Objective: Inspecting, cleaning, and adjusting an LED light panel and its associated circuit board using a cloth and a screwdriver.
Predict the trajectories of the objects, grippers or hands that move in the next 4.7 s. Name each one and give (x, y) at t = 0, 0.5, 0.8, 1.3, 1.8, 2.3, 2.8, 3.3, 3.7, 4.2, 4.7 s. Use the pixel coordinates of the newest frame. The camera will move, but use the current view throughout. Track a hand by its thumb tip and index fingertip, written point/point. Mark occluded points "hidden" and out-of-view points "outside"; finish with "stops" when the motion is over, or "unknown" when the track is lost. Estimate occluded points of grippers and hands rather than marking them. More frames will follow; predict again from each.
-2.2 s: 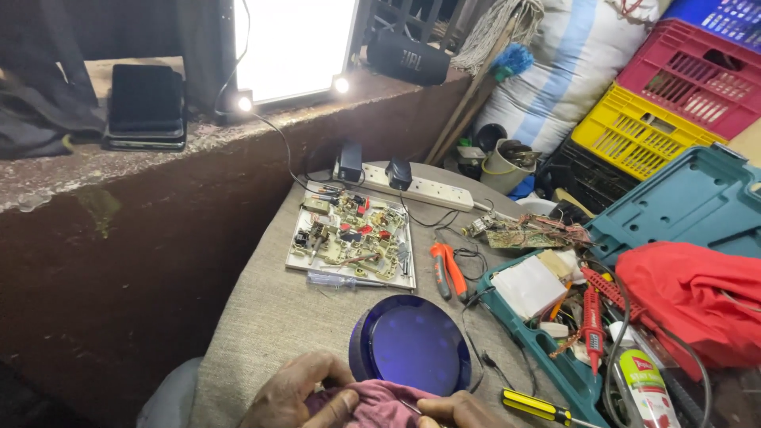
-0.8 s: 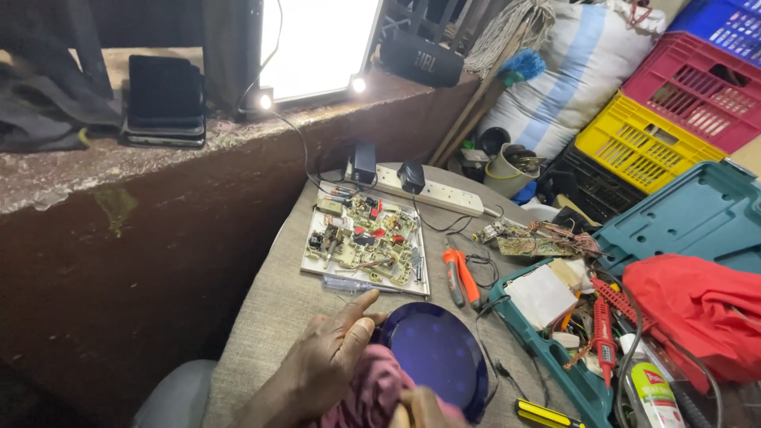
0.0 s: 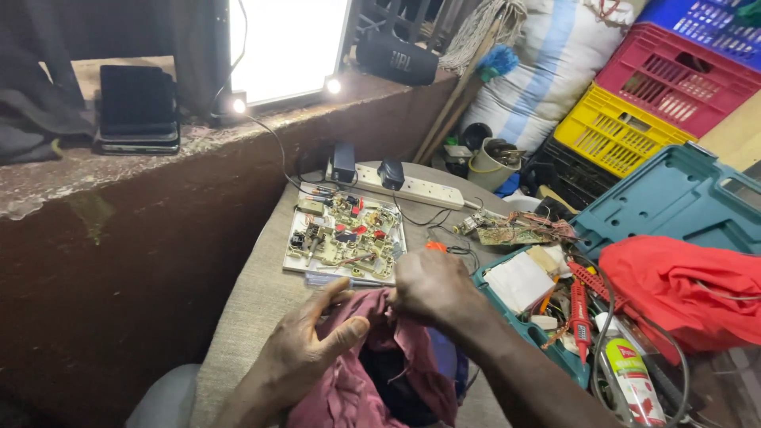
pink cloth: (363, 369) (374, 349) (370, 362) (359, 354) (376, 363) (375, 366) (368, 370) (349, 360) (344, 346) (357, 351) (329, 346)
small yellow screwdriver: hidden hidden (452, 391) (465, 370) (477, 350) (457, 397) (458, 405) (464, 388) (470, 373) (472, 422) (401, 401)
left hand: (362, 319)/(347, 278) (356, 326)/(342, 276) (355, 322)/(349, 285) (357, 331)/(353, 293) (354, 330)/(353, 295) (361, 339)/(359, 298) (358, 338)/(358, 302) (334, 317)/(337, 300) (276, 296)/(277, 289) (306, 317)/(323, 305) (361, 377)/(337, 388)
right hand: (399, 288)/(414, 303) (465, 328)/(487, 324) (456, 384)/(453, 389) (392, 309)/(391, 311) (480, 347)/(486, 358) (464, 388)/(460, 401) (468, 403)/(467, 409) (387, 361)/(384, 368) (484, 371)/(457, 358) (458, 411)/(447, 395) (407, 404)/(399, 392)

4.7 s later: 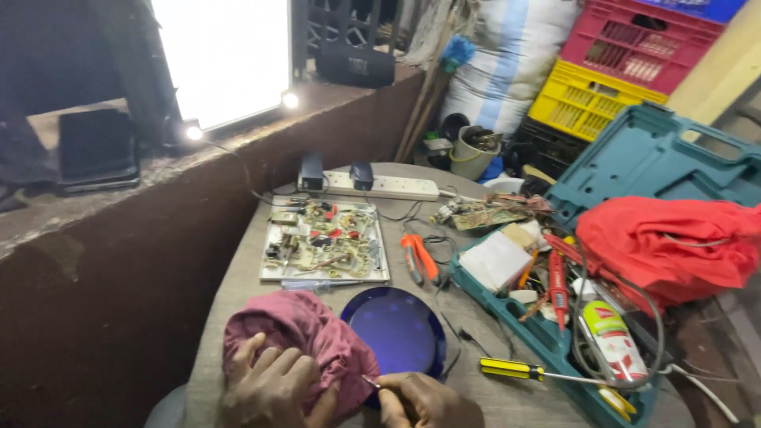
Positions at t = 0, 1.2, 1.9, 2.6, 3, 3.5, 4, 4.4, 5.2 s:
pink cloth: (300, 342) (268, 320) (329, 316) (344, 333) (340, 334) (316, 319) (306, 309) (298, 310) (323, 321)
round blue LED light: (392, 339) (392, 339) (392, 339) (392, 339) (392, 339) (392, 339) (392, 339) (402, 337) (438, 353)
small yellow screwdriver: (378, 385) hidden hidden (466, 351) (458, 333) (449, 311) (440, 290) (433, 305) (438, 292)
left hand: (332, 367)/(312, 381) (305, 372)/(304, 343) (336, 377)/(324, 334) (335, 380)/(332, 358) (334, 375)/(332, 354) (329, 373)/(326, 368) (327, 336)/(310, 353) (364, 349)/(364, 321) (426, 312)/(420, 301)
right hand: (384, 387)/(376, 378) (347, 301)/(353, 309) (437, 309)/(446, 318) (462, 367)/(455, 368) (450, 378)/(441, 382) (357, 339)/(362, 342) (443, 291)/(434, 280) (421, 304)/(419, 288) (437, 299)/(433, 280)

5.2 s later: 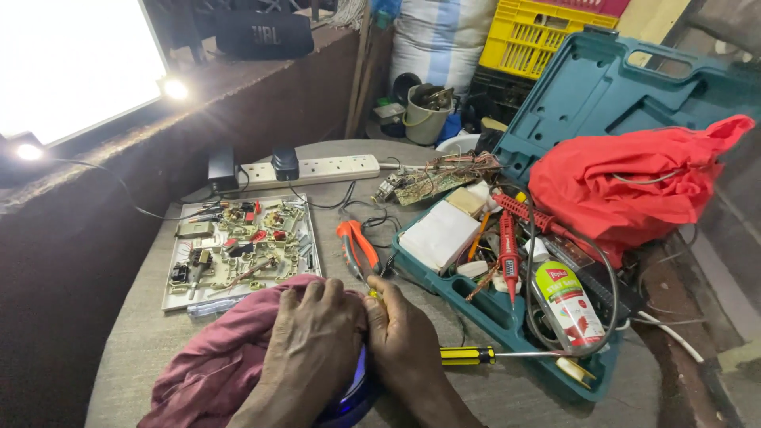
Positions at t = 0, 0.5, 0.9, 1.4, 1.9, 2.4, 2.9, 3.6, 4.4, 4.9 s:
pink cloth: (233, 357) (192, 379) (207, 409) (241, 385) (200, 392) (218, 404) (216, 386) (199, 401) (243, 374) (150, 385)
round blue LED light: (353, 380) (337, 359) (316, 351) (321, 312) (323, 353) stops
small yellow screwdriver: (373, 292) (370, 300) (366, 297) (391, 280) (406, 268) (406, 265) (404, 273) (394, 274) (373, 284) (384, 278)
left hand: (358, 320)/(354, 307) (329, 329)/(297, 323) (325, 397)/(322, 400) (372, 367)/(381, 326) (328, 368)/(313, 329) (368, 425)/(355, 392) (343, 338)/(337, 309) outside/(293, 362) (243, 424)/(239, 370) (159, 421)/(106, 394)
right hand: (370, 303)/(368, 279) (365, 308)/(366, 283) (363, 305)/(361, 285) (392, 287)/(386, 271) (409, 280)/(404, 261) (408, 278)/(402, 262) (406, 284)/(401, 266) (398, 286)/(392, 267) (380, 296)/(374, 277) (386, 278)/(381, 270)

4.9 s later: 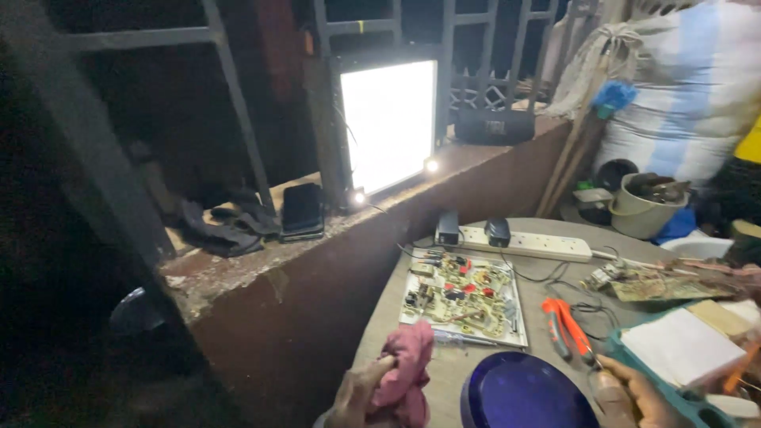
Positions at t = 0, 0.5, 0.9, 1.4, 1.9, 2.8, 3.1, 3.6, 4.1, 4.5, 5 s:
pink cloth: (404, 371) (227, 208) (310, 226) stops
round blue LED light: (526, 397) (526, 397) (526, 397) (538, 416) (537, 415) (578, 372) (551, 338) (583, 337) (597, 380) (590, 386) (587, 384)
small yellow screwdriver: (597, 367) (608, 377) (619, 387) (612, 409) (625, 406) (689, 395) (678, 394) (661, 394) hidden hidden hidden
left hand: (408, 401)/(389, 363) (224, 240)/(219, 194) (324, 312)/(310, 270) (448, 396)/(427, 396) outside/(469, 397) (537, 304)/(541, 327) (495, 288)/(505, 291) (516, 308)/(529, 306) (519, 310)/(595, 342) (522, 318)/(589, 341) (527, 321)/(581, 340)

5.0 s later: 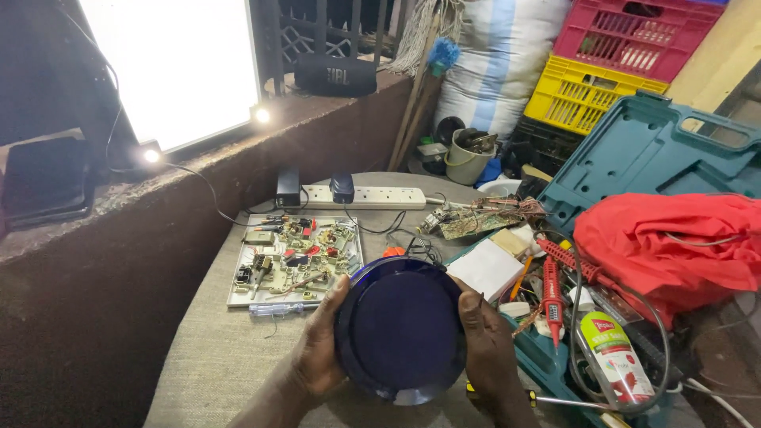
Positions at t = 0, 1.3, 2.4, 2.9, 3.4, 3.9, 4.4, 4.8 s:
round blue LED light: (400, 331) (404, 329) (398, 342) (397, 341) (397, 341) (398, 342) (404, 327) (397, 346)
small yellow screwdriver: hidden hidden hidden hidden hidden hidden (480, 301) (463, 305)
left hand: (344, 280)/(398, 287) (345, 279)/(398, 281) (349, 291)/(381, 289) (350, 287)/(393, 284) (351, 285)/(393, 289) (351, 283)/(389, 288) (359, 283)/(376, 292) (357, 289)/(361, 316)
right hand: (468, 292)/(448, 277) (471, 293)/(452, 277) (459, 299)/(439, 281) (456, 298)/(439, 283) (456, 298)/(439, 284) (458, 300)/(440, 286) (464, 293)/(447, 297) (448, 302)/(440, 326)

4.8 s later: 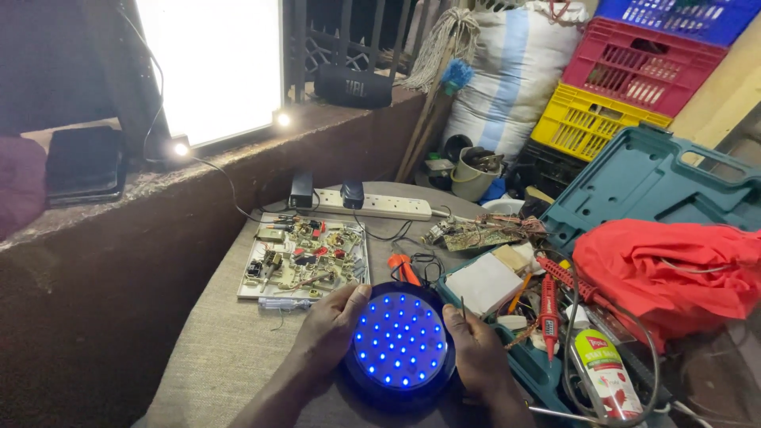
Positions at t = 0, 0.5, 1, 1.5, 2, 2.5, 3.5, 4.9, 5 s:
round blue LED light: (398, 345) (367, 382) stops
small yellow screwdriver: (463, 311) (429, 342) (432, 343) (444, 266) (558, 226) (493, 227) (451, 305) (413, 325) (413, 325)
left hand: (365, 287)/(366, 314) (307, 351)/(320, 342) (303, 390)/(312, 373) (296, 388)/(301, 384) (270, 413)/(281, 403) outside (216, 263)/(218, 309) (226, 264)/(212, 307) (227, 264)/(210, 306)
right hand: (448, 308)/(439, 330) (409, 331)/(421, 364) (412, 336)/(415, 346) (436, 279)/(413, 234) (522, 233)/(519, 192) (460, 234)/(465, 235) (454, 283)/(455, 282) (420, 301)/(413, 313) (420, 301)/(413, 314)

